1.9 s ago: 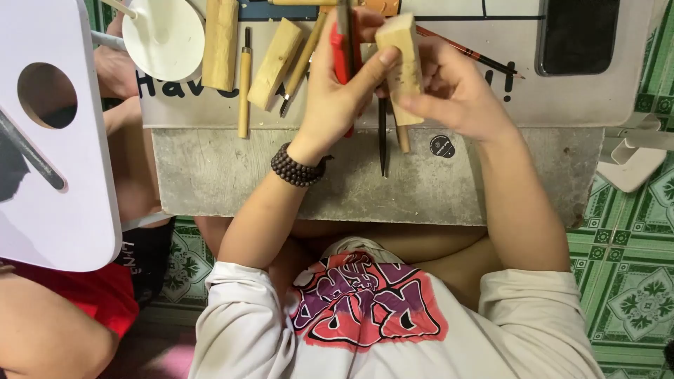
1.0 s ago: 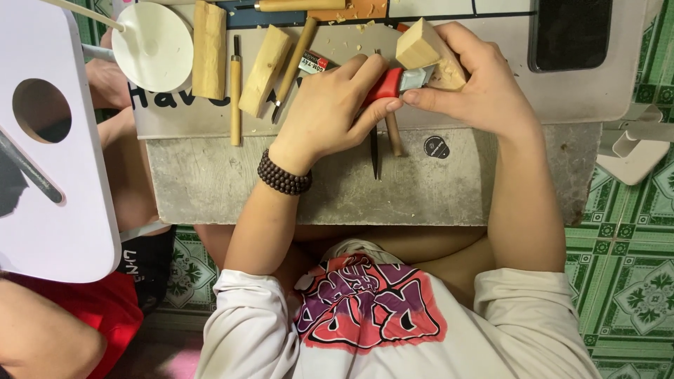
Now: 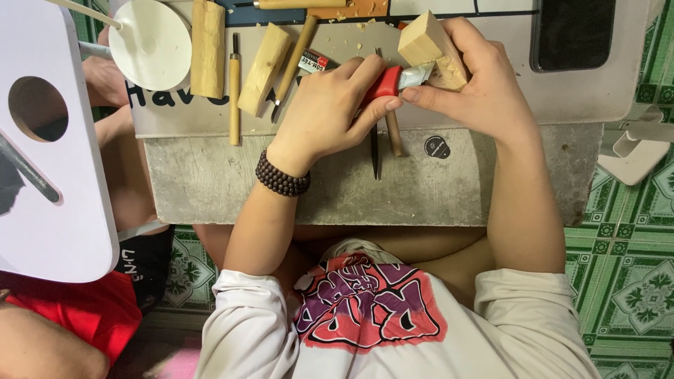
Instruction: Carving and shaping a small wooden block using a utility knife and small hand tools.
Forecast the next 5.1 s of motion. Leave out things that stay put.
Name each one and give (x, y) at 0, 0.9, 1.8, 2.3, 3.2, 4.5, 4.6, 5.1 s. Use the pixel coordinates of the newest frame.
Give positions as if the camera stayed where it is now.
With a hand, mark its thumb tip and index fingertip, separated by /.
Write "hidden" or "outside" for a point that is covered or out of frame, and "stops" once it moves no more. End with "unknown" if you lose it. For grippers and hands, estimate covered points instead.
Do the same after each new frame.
red utility knife: (386, 83) (387, 77) (388, 77) (389, 80) (390, 68) (388, 71) (388, 67) (362, 55)
left hand: (399, 100)/(373, 84) (403, 93)/(375, 70) (406, 93)/(379, 75) (404, 96)/(377, 82) (407, 85)/(376, 58) (404, 90)/(378, 73) (407, 85)/(375, 64) (382, 60)/(369, 61)
right hand: (402, 92)/(421, 40) (400, 81)/(419, 45) (407, 85)/(422, 38) (405, 87)/(430, 39) (405, 71)/(421, 32) (415, 66)/(432, 18) (414, 60)/(430, 28) (427, 46)/(425, 19)

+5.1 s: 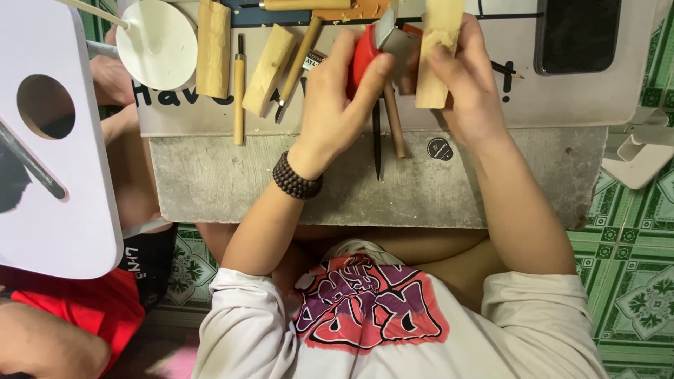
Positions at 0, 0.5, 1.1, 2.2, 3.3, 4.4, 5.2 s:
partly carved wooden block: (438, 48) (424, 32) (432, 24) outside outside stops
red utility knife: (365, 57) (337, 61) (383, 75) outside hidden hidden hidden
left hand: (385, 62)/(372, 62) (382, 62)/(371, 24) (404, 91)/(386, 54) outside unknown
right hand: (430, 48)/(429, 21) (458, 51)/(465, 2) (420, 89)/(418, 32) (443, 31)/(441, 6) (441, 28)/(440, 2) (441, 29)/(434, 5) (438, 26)/(431, 7)

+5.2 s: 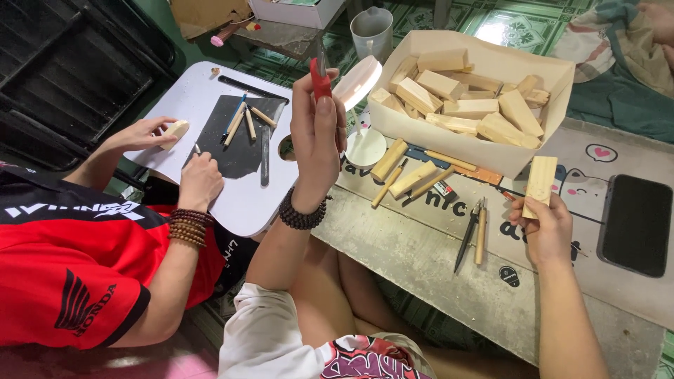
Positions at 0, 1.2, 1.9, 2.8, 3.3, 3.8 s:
partly carved wooden block: (539, 186) (545, 192) (552, 208) (553, 214) (544, 202) (539, 184)
red utility knife: (321, 86) (325, 44) (308, 43) (297, 40) stops
left hand: (326, 99)/(337, 77) (326, 44)/(322, 40) (318, 37)/(307, 36) (301, 48)/(297, 52) (284, 41)/(285, 40) (351, 347)/(344, 352)
right hand: (528, 199)/(526, 190) (531, 205)/(534, 195) (539, 217)/(539, 209) (541, 225)/(549, 208) (532, 213)/(535, 202) (524, 196)/(531, 191)

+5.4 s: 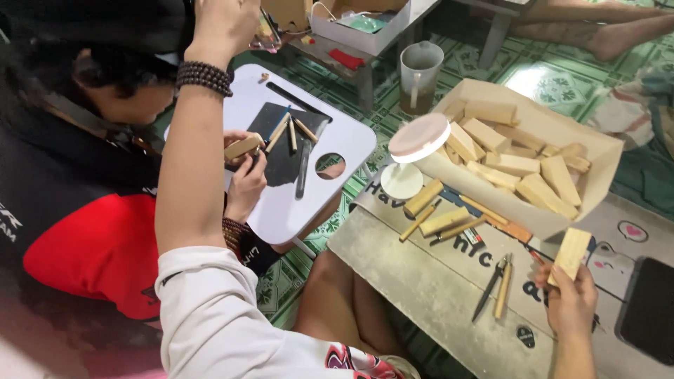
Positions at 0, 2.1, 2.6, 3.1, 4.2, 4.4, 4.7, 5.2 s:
partly carved wooden block: (569, 257) (570, 260) (567, 252) (565, 253) (583, 271) (580, 270) (577, 267) (571, 264)
slim black craft knife: (489, 288) (489, 288) (480, 280) (495, 262) (530, 272) (527, 272) stops
left hand: outside (473, 299)/(469, 287) (487, 283)/(467, 276) (504, 256)/(491, 256) (522, 271)/(542, 270) (521, 272)/(541, 273) (523, 273)/(539, 272) (522, 275)/(530, 272)
right hand: (555, 267)/(559, 259) (550, 272)/(560, 265) (545, 263)/(554, 255) (550, 266)/(557, 256) (544, 278)/(588, 263) (542, 277)/(583, 263) (540, 275)/(578, 261) (536, 273)/(572, 258)

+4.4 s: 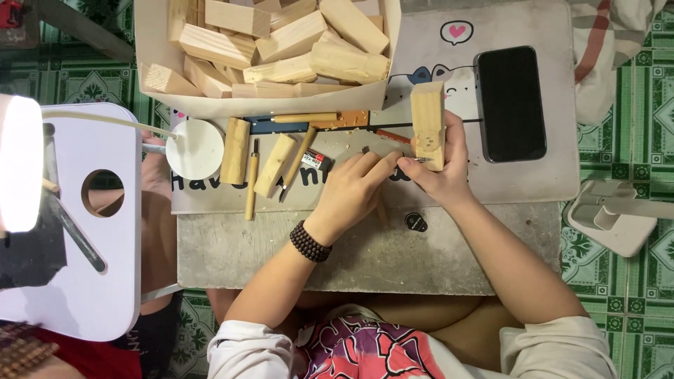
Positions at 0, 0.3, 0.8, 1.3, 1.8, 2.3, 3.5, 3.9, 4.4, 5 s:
partly carved wooden block: (429, 126) (425, 125) (418, 126) (416, 128) (418, 125) (422, 123) (412, 127) (416, 126) stops
left hand: (381, 169)/(396, 159) (382, 169)/(395, 158) (383, 171)/(389, 161) (381, 171)/(385, 168) (383, 174)/(382, 169) (385, 169)/(385, 164) (385, 168)/(381, 170) (385, 167)/(382, 164) (387, 165)/(379, 178) (389, 168)/(379, 179)
right hand: (401, 159)/(428, 115) (398, 157)/(423, 116) (394, 159)/(416, 117) (395, 161)/(417, 117) (407, 155)/(427, 113) (400, 151)/(422, 117) (394, 150)/(411, 118) (394, 150)/(410, 124) (393, 155)/(410, 118) (399, 152)/(418, 112)

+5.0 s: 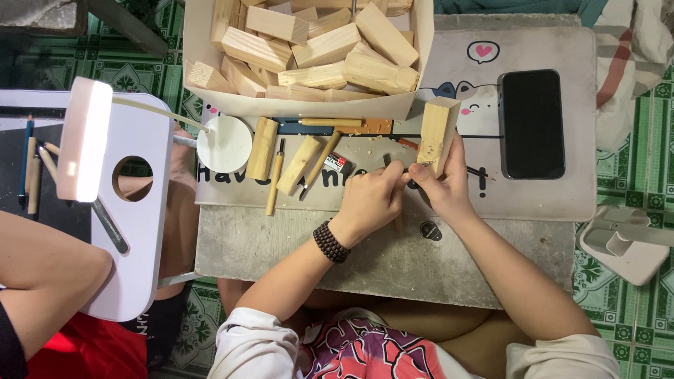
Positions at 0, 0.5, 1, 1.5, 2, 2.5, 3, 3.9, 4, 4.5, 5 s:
slim black craft knife: (400, 175) (404, 172) (403, 169) (400, 172) (399, 172) (395, 163) stops
left hand: (408, 175)/(397, 185) (410, 172)/(400, 177) (409, 171)/(399, 177) (404, 173)/(394, 177) (401, 173)/(393, 175) (403, 170)/(390, 173) (398, 173)/(383, 173) (391, 171)/(387, 169) stops
right hand: (417, 161)/(439, 124) (417, 159)/(445, 124) (417, 153)/(432, 125) (411, 157)/(431, 126) (413, 157)/(427, 134) (408, 163)/(435, 124) (402, 164)/(429, 125) (407, 160)/(426, 129) (411, 159)/(428, 130) (407, 159)/(416, 142) (408, 162)/(416, 144)

